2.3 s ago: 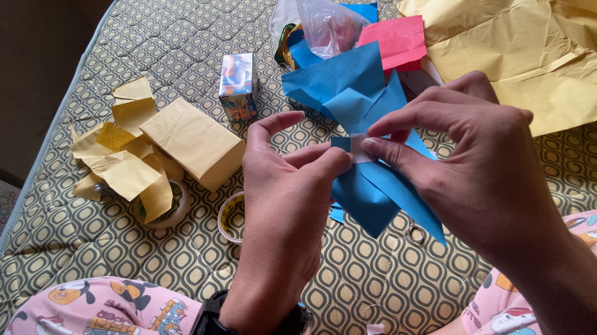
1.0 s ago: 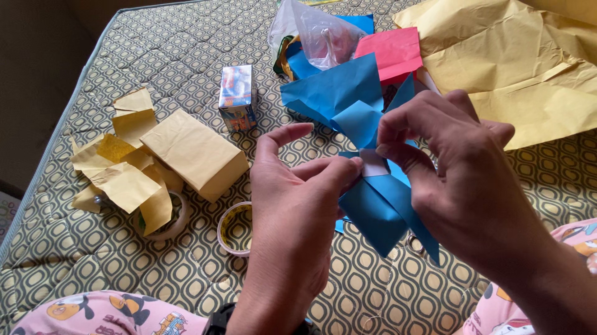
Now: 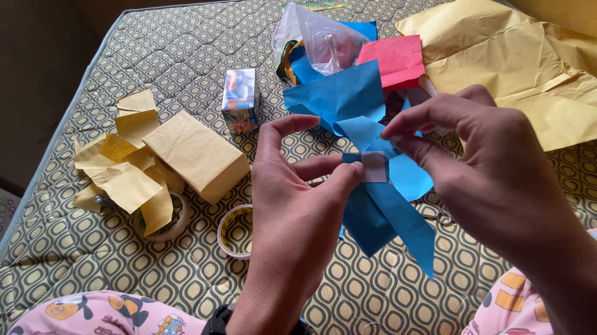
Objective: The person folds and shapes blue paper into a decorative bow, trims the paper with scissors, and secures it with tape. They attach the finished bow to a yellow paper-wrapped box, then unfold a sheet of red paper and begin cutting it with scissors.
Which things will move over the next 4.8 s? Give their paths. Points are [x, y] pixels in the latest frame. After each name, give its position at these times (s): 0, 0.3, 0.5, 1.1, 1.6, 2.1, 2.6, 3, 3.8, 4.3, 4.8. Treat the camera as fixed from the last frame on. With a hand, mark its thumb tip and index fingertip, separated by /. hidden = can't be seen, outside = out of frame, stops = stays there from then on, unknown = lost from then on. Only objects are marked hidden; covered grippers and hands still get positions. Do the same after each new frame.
blue paper bow: [375, 181] [374, 179] [373, 179] [374, 180] [374, 179] [373, 186] [355, 184] [331, 173] [326, 164] [331, 157] [333, 158]
white tape backing square: [374, 167] [372, 169] [374, 169] [374, 170] [371, 166] [370, 174] [359, 187] hidden hidden hidden [392, 228]
left hand: [357, 168]/[315, 120] [364, 163]/[316, 117] [367, 165]/[316, 120] [366, 163]/[315, 115] [363, 161]/[312, 119] [356, 145]/[313, 122] [330, 162]/[294, 145] [302, 162]/[281, 147] [310, 161]/[271, 155] [318, 168]/[269, 150] [322, 166]/[274, 149]
right hand: [402, 147]/[393, 134] [394, 159]/[394, 141] [395, 165]/[393, 143] [393, 156]/[393, 139] [387, 170]/[389, 152] [389, 168]/[375, 162] [389, 192]/[380, 191] [426, 183]/[402, 157] [341, 189]/[344, 173] [352, 168]/[354, 155] [353, 167]/[357, 153]

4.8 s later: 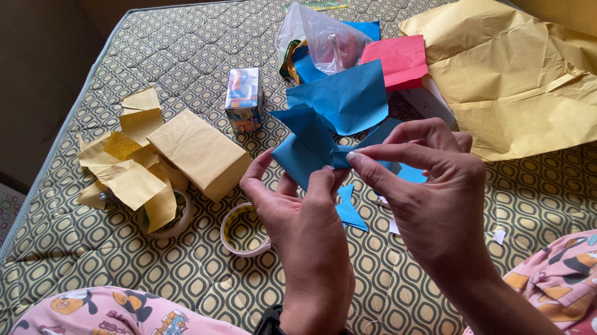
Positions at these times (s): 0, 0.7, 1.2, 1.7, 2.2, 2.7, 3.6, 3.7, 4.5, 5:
blue paper bow: [336, 156] [340, 161] [334, 160] [353, 173] [327, 161] [318, 139] [309, 146] [306, 145] [297, 146] [289, 146]
left hand: [325, 164]/[278, 147] [334, 168]/[273, 156] [319, 164]/[286, 163] [334, 165]/[307, 147] [302, 162]/[281, 149] [280, 171]/[278, 166] [286, 172]/[298, 177] [284, 171]/[294, 175] [274, 177]/[280, 170] [255, 176]/[264, 157]
right hand: [356, 165]/[360, 151] [369, 147]/[394, 140] [346, 178]/[348, 170] [365, 159]/[358, 162] [348, 157]/[350, 131] [338, 139]/[331, 139] [332, 131]/[325, 142] [344, 107]/[323, 136] [346, 145]/[338, 161] [340, 149]/[322, 161]

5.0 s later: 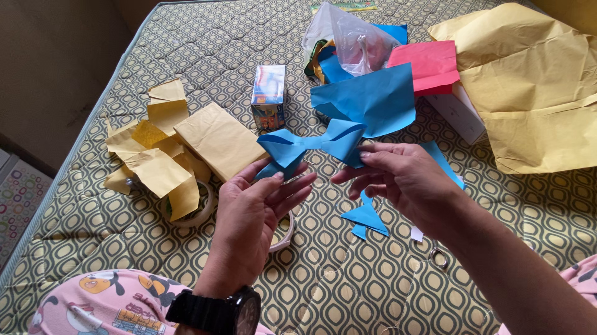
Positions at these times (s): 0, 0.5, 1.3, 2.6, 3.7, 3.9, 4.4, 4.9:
blue paper bow: [312, 144] [298, 127] [290, 147] [309, 158] [312, 159] [313, 169] [307, 148] [304, 145]
yellow paper-wrapped box: [219, 141] [219, 141] [275, 157] [311, 167] [305, 164] stops
left hand: [277, 172]/[286, 154] [262, 184]/[268, 164] [285, 184]/[259, 171] [341, 219]/[303, 168] [288, 169]/[280, 170] [289, 179]/[279, 180] [287, 158]/[277, 162] [287, 154]/[276, 158]
right hand: [363, 151]/[344, 161] [327, 138]/[328, 143] [315, 152]/[310, 150] [332, 154]/[340, 147] [340, 159]/[346, 154] [340, 170]/[348, 165] [336, 147]/[343, 139] [332, 142]/[339, 136]

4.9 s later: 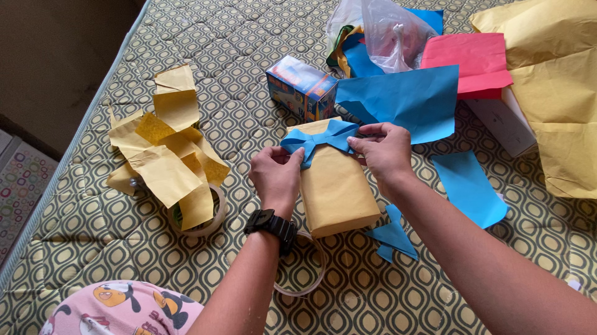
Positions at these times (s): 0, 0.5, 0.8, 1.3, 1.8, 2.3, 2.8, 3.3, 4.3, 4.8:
blue paper bow: [319, 140] [322, 139] [324, 138] [320, 138] [316, 147] [319, 144] [320, 148] [312, 133] [351, 120] [430, 104]
yellow paper-wrapped box: [334, 179] [334, 179] [334, 179] [334, 179] [334, 179] [334, 179] [334, 179] [324, 171] [355, 169] [419, 144]
left hand: [301, 151]/[289, 153] [306, 161]/[308, 142] [309, 164]/[320, 142] [329, 171]/[322, 149] [321, 169]/[274, 139] [324, 173]/[291, 140] [324, 174]/[279, 145] [314, 172]/[289, 182] [316, 170]/[328, 165] [293, 178]/[284, 165]
right hand: [350, 139]/[358, 132] [348, 139]/[363, 126] [348, 139]/[363, 126] [330, 158]/[328, 139] [320, 175]/[319, 146] [325, 173]/[322, 142] [328, 175]/[323, 147] [346, 178]/[344, 183] [377, 183]/[388, 166] [438, 163]/[435, 150]

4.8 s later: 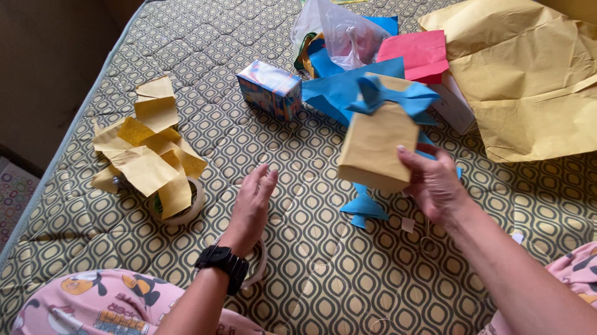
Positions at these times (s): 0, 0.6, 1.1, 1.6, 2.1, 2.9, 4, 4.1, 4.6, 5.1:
blue paper bow: [392, 98] [256, 123] [252, 126] [255, 129] [296, 148] [326, 153] [288, 146] [280, 142] [241, 124] [241, 124]
yellow paper-wrapped box: [383, 133] [258, 158] [255, 160] [259, 158] [296, 185] [324, 197] [296, 179] [290, 176] [247, 159] [243, 158]
white tape roll: [254, 263] [254, 263] [295, 245] [418, 156] stops
yellow paper scraps: [147, 158] [147, 158] [147, 158] [147, 158] [147, 158] [168, 147] [156, 135] stops
small blue paper cutouts: [363, 207] [383, 184] [391, 176] stops
left hand: [271, 173]/[265, 165] [252, 172]/[246, 167] [284, 232]/[273, 230] [296, 189]/[233, 175] [269, 170]/[249, 141] [147, 189]/[143, 184] [287, 192]/[272, 181] [280, 188]/[268, 173] [283, 176]/[259, 142] [355, 202]/[338, 171]
right hand: [402, 149]/[401, 140] [338, 206]/[326, 182] [307, 232]/[302, 213] [342, 154]/[346, 139] [297, 173]/[304, 144] [220, 146]/[221, 128] [314, 182]/[318, 177] [307, 176]/[310, 173] [318, 137]/[312, 135] [413, 86]/[411, 70]

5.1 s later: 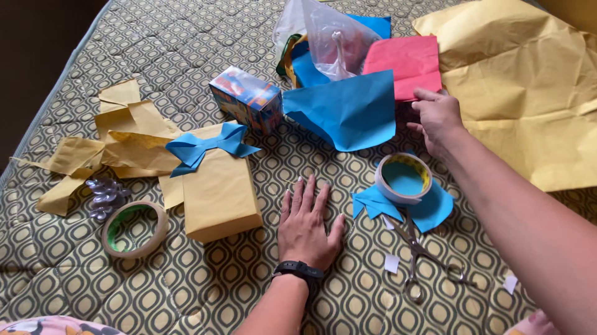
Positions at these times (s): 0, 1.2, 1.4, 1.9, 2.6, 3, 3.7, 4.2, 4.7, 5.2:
red paper sheet: [406, 65] [325, 181] [349, 154] [326, 146] [346, 167] [380, 176] [391, 199] [389, 204] [390, 200] [376, 173]
translucent plastic bag: [330, 39] [330, 39] [330, 39] [330, 39] [330, 39] [363, 59] [359, 69] [359, 62] [368, 65] [368, 65]
metal scissors: [415, 248] [415, 248] [415, 248] [415, 248] [415, 248] [415, 248] hidden hidden hidden [424, 266]
left hand: [341, 218]/[324, 183] [283, 182]/[299, 179] [274, 185]/[287, 189] [254, 180]/[263, 175] [267, 187]/[271, 159] [314, 183]/[293, 147] [318, 202]/[300, 167] [316, 207]/[302, 173] [312, 201]/[290, 168] [301, 168]/[275, 138]
right hand: [405, 95]/[404, 76] [362, 172]/[374, 148] [425, 136]/[432, 132] [454, 145]/[452, 147] [412, 162]/[410, 149] [326, 78]/[311, 63] [363, 84]/[355, 70] [358, 63]/[353, 52] [400, 129]/[409, 106] [450, 244]/[463, 235]

